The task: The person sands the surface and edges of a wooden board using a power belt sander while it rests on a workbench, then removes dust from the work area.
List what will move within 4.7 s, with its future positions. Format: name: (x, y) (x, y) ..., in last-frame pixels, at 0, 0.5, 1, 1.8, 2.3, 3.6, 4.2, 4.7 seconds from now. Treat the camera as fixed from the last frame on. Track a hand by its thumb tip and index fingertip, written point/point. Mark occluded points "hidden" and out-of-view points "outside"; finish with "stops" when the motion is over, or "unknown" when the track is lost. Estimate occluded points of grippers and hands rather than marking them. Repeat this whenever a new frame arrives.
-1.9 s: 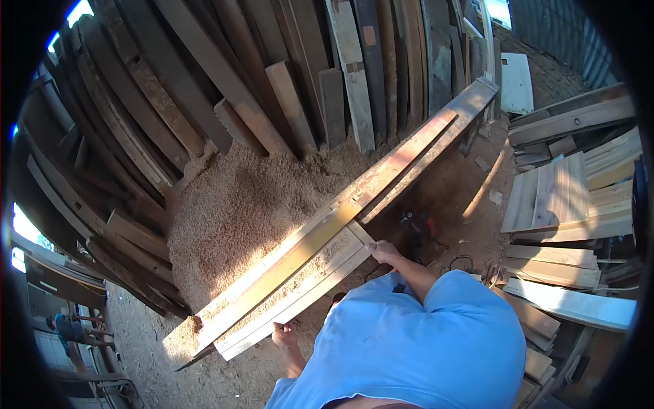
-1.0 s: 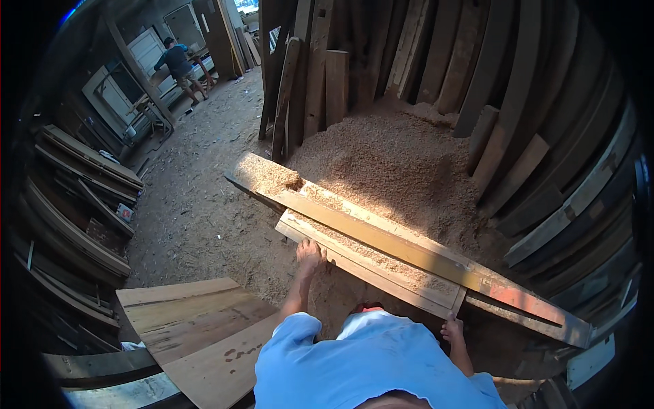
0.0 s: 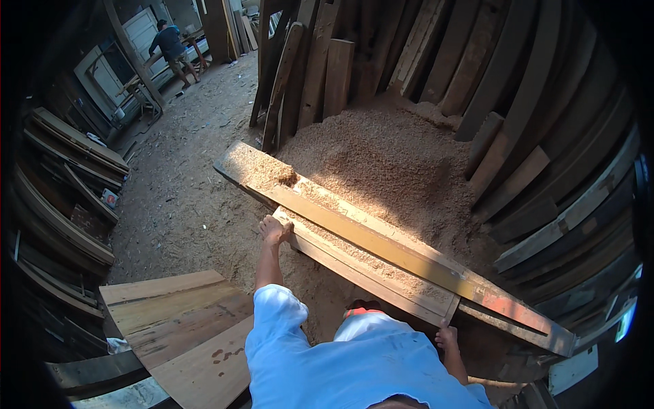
wide pale wooden board: (366, 266) (366, 266) (362, 272) (363, 258) (360, 262) (370, 243) stops
long yellow and red plank: (424, 266) (424, 266) (433, 281) (429, 295) (428, 297) (433, 285) stops
left hand: (290, 223)/(266, 216) (285, 222)/(274, 220) (282, 216)/(278, 218) (266, 218)/(264, 220) (268, 219)/(255, 217) (277, 211)/(269, 218) (273, 213)/(268, 219) (270, 226)/(268, 233)
right hand: (443, 319)/(440, 330) (440, 318)/(436, 329) (452, 293)/(463, 292) (458, 289)/(467, 292) (465, 293)/(471, 295) (458, 292)/(470, 288) (463, 300)/(474, 308) (469, 297)/(467, 297)

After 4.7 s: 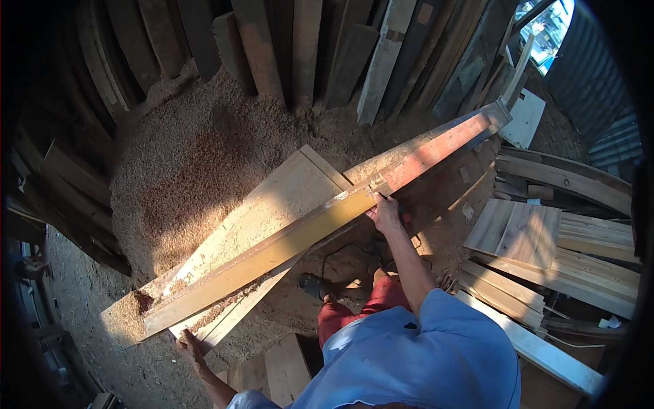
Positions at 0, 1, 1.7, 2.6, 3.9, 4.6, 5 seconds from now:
wide pale wooden board: (257, 237) (284, 249) (286, 255) (204, 269) (177, 261) (180, 260) (173, 261)
long yellow and red plank: (339, 213) (324, 221) (317, 224) (286, 239) stops
left hand: (184, 328)/(190, 330) (256, 357)/(255, 344) (304, 358)/(310, 344) (236, 355)/(236, 346) (214, 347)/(216, 338) (211, 342)/(217, 336) (211, 342)/(220, 337)
right hand: (377, 193)/(375, 193) (344, 226)/(349, 224) (320, 196)/(325, 192) (252, 215)/(257, 205) (249, 229)/(250, 208) (193, 230)/(205, 220) (257, 230)/(261, 218)

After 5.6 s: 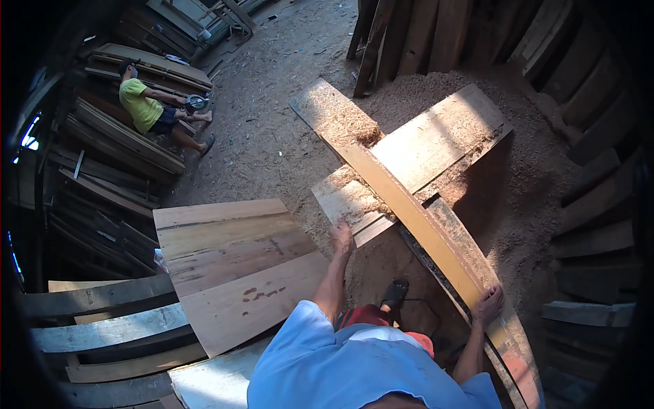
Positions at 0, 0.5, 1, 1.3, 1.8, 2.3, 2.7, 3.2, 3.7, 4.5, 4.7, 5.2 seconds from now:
wide pale wooden board: (414, 158) (418, 151) (408, 135) (409, 145) (415, 156) stops
long yellow and red plank: (450, 261) (469, 296) (469, 294) (474, 295) (467, 281) (469, 286) (474, 285) (469, 256) stops
red and teal power sander/planer: hidden (463, 362) (463, 362) (463, 362) (463, 362) (463, 362) (463, 362) (463, 362) (458, 357) (448, 348) (445, 346) (426, 333)
left hand: (341, 213)/(341, 221) (348, 204)/(337, 204) (328, 208)/(320, 193) (330, 214)/(321, 203) (385, 227)/(379, 204) (358, 180)/(340, 162) (455, 304)/(468, 278) (465, 302)/(492, 282) (464, 305)/(494, 287) (467, 314)/(495, 291) (465, 313)/(495, 291) (416, 237)/(409, 209)
right hand: (490, 288)/(495, 287) (487, 284)/(494, 284) (476, 286)/(487, 285) (482, 286)/(493, 284) (489, 290)/(497, 288) (490, 292)/(495, 291) (493, 293)/(500, 291) (440, 360)/(438, 362) (436, 370)/(439, 373) (444, 360)/(449, 357) (451, 340)/(457, 335) (422, 338)/(424, 326)

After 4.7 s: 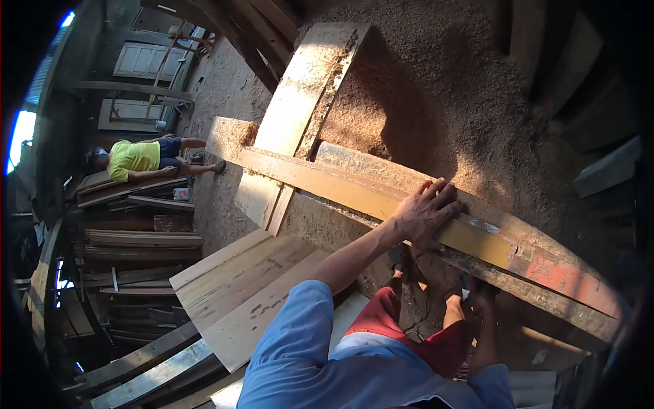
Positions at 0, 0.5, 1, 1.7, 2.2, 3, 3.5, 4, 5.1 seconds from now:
red and teal power sander/planer: (472, 290) (400, 291) (338, 270) (251, 244) (252, 224) (260, 232) (227, 203) (261, 232) (249, 223)
left hand: (437, 247)/(461, 201) (324, 194)/(304, 173) (294, 267)/(299, 268) (281, 255)/(280, 250) (282, 239)/(280, 235) (290, 251)/(288, 246) (249, 216)/(252, 211) (292, 252)/(288, 248) (276, 242)/(274, 237)
right hand: (474, 280)/(483, 272) (407, 296)/(408, 280) (353, 285)/(357, 268) (261, 264)/(269, 249) (258, 242)/(263, 229) (273, 255)/(278, 242) (231, 219)/(241, 209) (271, 254)/(278, 244) (261, 247)/(270, 236)

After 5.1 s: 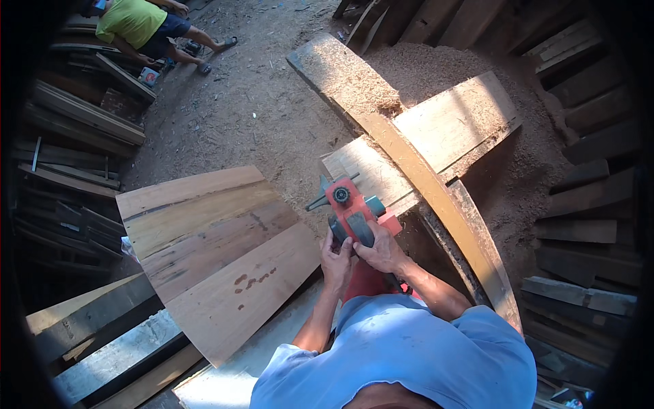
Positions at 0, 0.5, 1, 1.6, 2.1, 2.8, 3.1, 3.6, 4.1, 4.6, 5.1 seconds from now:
red and teal power sander/planer: (355, 214) (327, 168) (332, 173) (360, 226) (326, 164) (363, 233) (346, 206) (323, 161) (345, 204) (338, 160) (439, 181)
left hand: (351, 238)/(335, 225) (319, 189)/(312, 179) (325, 193)/(315, 181) (355, 249)/(337, 236) (319, 183)/(310, 174) (358, 255)/(339, 242) (340, 226)/(325, 214) (314, 179)/(305, 168) (339, 228)/(324, 215) (267, 196)/(275, 194) (343, 183)/(352, 182)
right hand: (354, 246)/(360, 234) (320, 192)/(331, 182) (327, 197)/(335, 188) (359, 257)/(365, 246) (318, 188)/(328, 182) (362, 265)/(367, 254) (341, 232)/(350, 221) (313, 182)/(326, 174) (344, 234)/(350, 222) (336, 182)/(341, 171) (436, 214)/(439, 201)

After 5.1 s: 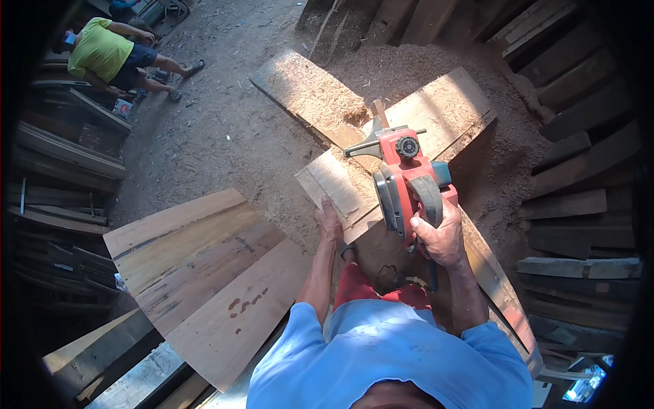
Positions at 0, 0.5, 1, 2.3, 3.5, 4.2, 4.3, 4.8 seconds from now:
wide pale wooden board: (399, 143) (401, 155) (401, 155) (401, 155) (402, 137) (455, 168) stops
red and teal power sander/planer: (412, 186) (356, 221) (334, 238) (325, 222) (432, 219) (485, 269) (485, 268) (493, 269)
left hand: (321, 197)/(330, 194) (343, 248)/(341, 246) (333, 264)/(312, 252) (321, 247)/(307, 233) (314, 196)/(323, 190) (399, 263)/(400, 268) (419, 265)/(423, 269) (483, 243)/(487, 253)
right hand: (412, 219)/(415, 206) (360, 251)/(360, 227) (329, 270)/(336, 256) (319, 253)/(328, 243) (420, 251)/(424, 227) (468, 282)/(476, 267) (467, 281)/(475, 268) (487, 277)/(488, 275)

